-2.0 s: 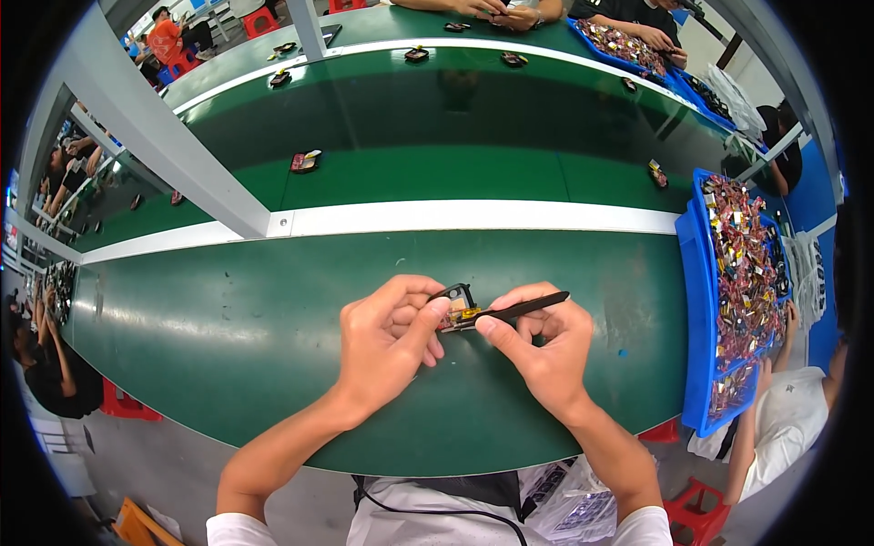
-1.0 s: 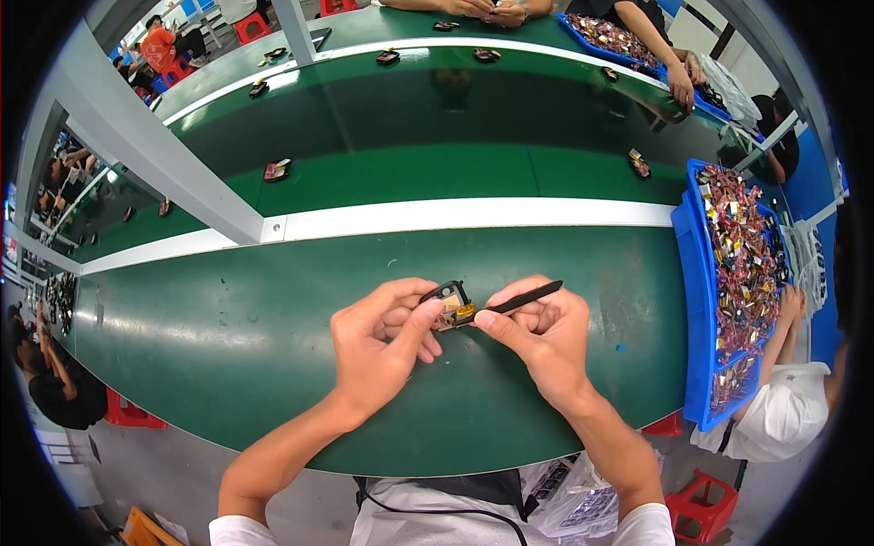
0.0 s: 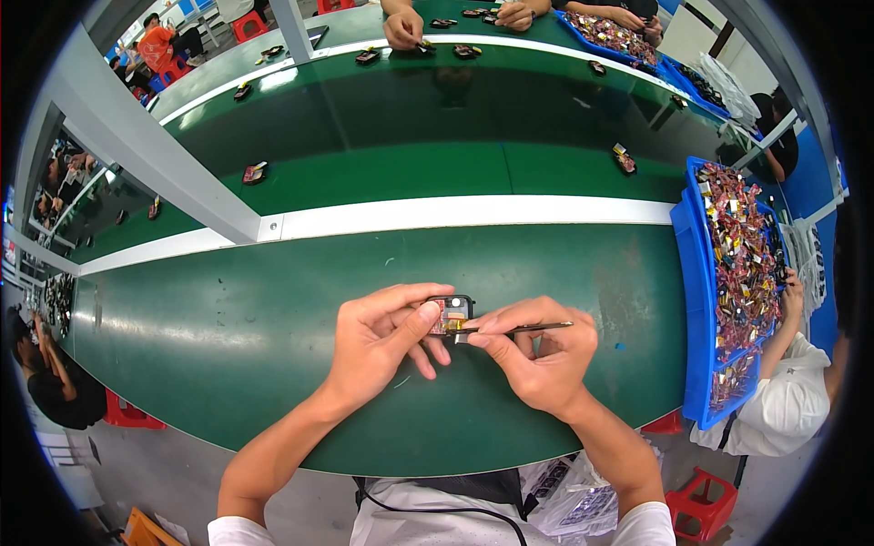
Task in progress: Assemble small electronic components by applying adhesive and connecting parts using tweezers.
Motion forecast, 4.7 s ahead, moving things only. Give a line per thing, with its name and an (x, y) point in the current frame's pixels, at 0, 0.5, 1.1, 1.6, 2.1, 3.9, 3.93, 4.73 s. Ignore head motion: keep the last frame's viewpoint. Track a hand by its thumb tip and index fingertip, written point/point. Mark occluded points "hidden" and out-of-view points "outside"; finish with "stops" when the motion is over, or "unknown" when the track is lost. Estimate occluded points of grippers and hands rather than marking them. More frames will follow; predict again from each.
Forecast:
black tweezers: (513, 329) (511, 321) (507, 340) (490, 360) (493, 332) (484, 351) (482, 351) (508, 309)
small black electronic module with battery: (453, 315) (452, 311) (450, 308) (459, 316) (392, 152) (254, 176) stops
small black electronic module with battery: (624, 160) (624, 160) (624, 160) (624, 160) (624, 160) (515, 214) (497, 224) (417, 316)
left hand: (433, 306)/(450, 289) (436, 315)/(448, 286) (434, 313)/(446, 284) (440, 314)/(447, 294) (353, 154)/(354, 150) (509, 195)/(498, 197) (497, 209)/(488, 210) (427, 303)/(423, 297)
right hand: (479, 331)/(491, 329) (477, 328)/(492, 315) (477, 339)/(483, 334) (476, 351)/(473, 350) (478, 318)/(487, 314) (461, 349)/(466, 346) (461, 349)/(468, 345) (479, 319)/(493, 304)

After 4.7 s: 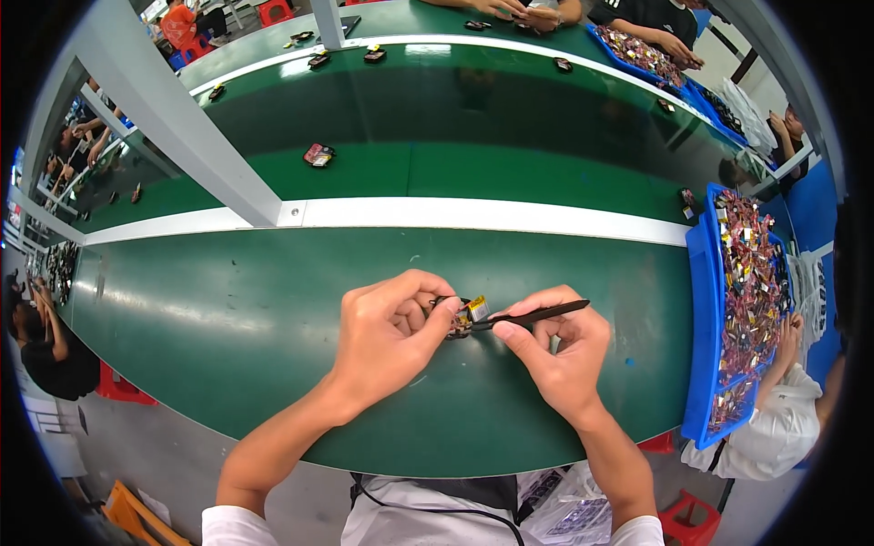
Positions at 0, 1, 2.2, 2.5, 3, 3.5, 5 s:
black tweezers: (530, 315) (538, 306) (547, 345) (546, 346) (544, 338) (541, 343) (537, 354)
small black electronic module with battery: (460, 317) (478, 312) (489, 311) (488, 315) stops
left hand: (449, 303)/(446, 297) (455, 303)/(458, 290) (457, 302)/(473, 279) (456, 298)/(471, 285) (457, 299)/(471, 291) stops
right hand: (501, 323)/(516, 309) (513, 315)/(522, 302) (510, 337)/(521, 336) (509, 336)/(521, 335) (507, 336)/(522, 333) (504, 340)/(518, 339) (499, 352)/(511, 347)

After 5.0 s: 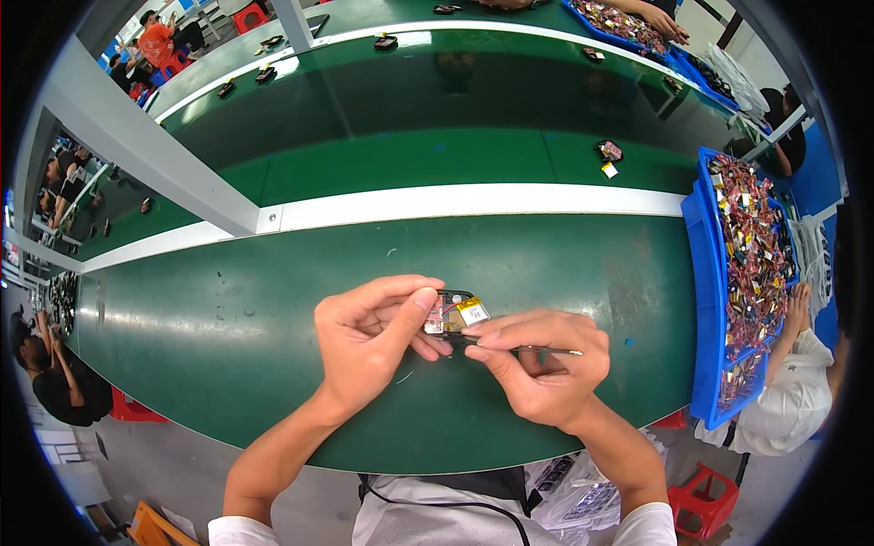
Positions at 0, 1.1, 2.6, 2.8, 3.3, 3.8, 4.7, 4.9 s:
black tweezers: (519, 345) (497, 324) (480, 342) (498, 325) (512, 300) (514, 293) (524, 317) (520, 327)
small black electronic module with battery: (453, 313) (431, 239) (312, 146) stops
small black electronic module with battery: (609, 154) (609, 154) (526, 163) (484, 230) (442, 306) (448, 304) stops
left hand: (428, 296)/(439, 283) (414, 229)/(411, 215) (491, 155)/(489, 150) (456, 216)/(459, 206) (428, 297)/(430, 284) (433, 299)/(434, 282) (430, 294)/(446, 276) (433, 300)/(444, 277)
right hand: (479, 345)/(490, 339) (478, 317)/(488, 319) (460, 333)/(468, 331) (470, 330)/(485, 325) (484, 313)/(495, 298) (487, 308)/(497, 294) (489, 320)/(501, 316) (486, 324)/(497, 320)

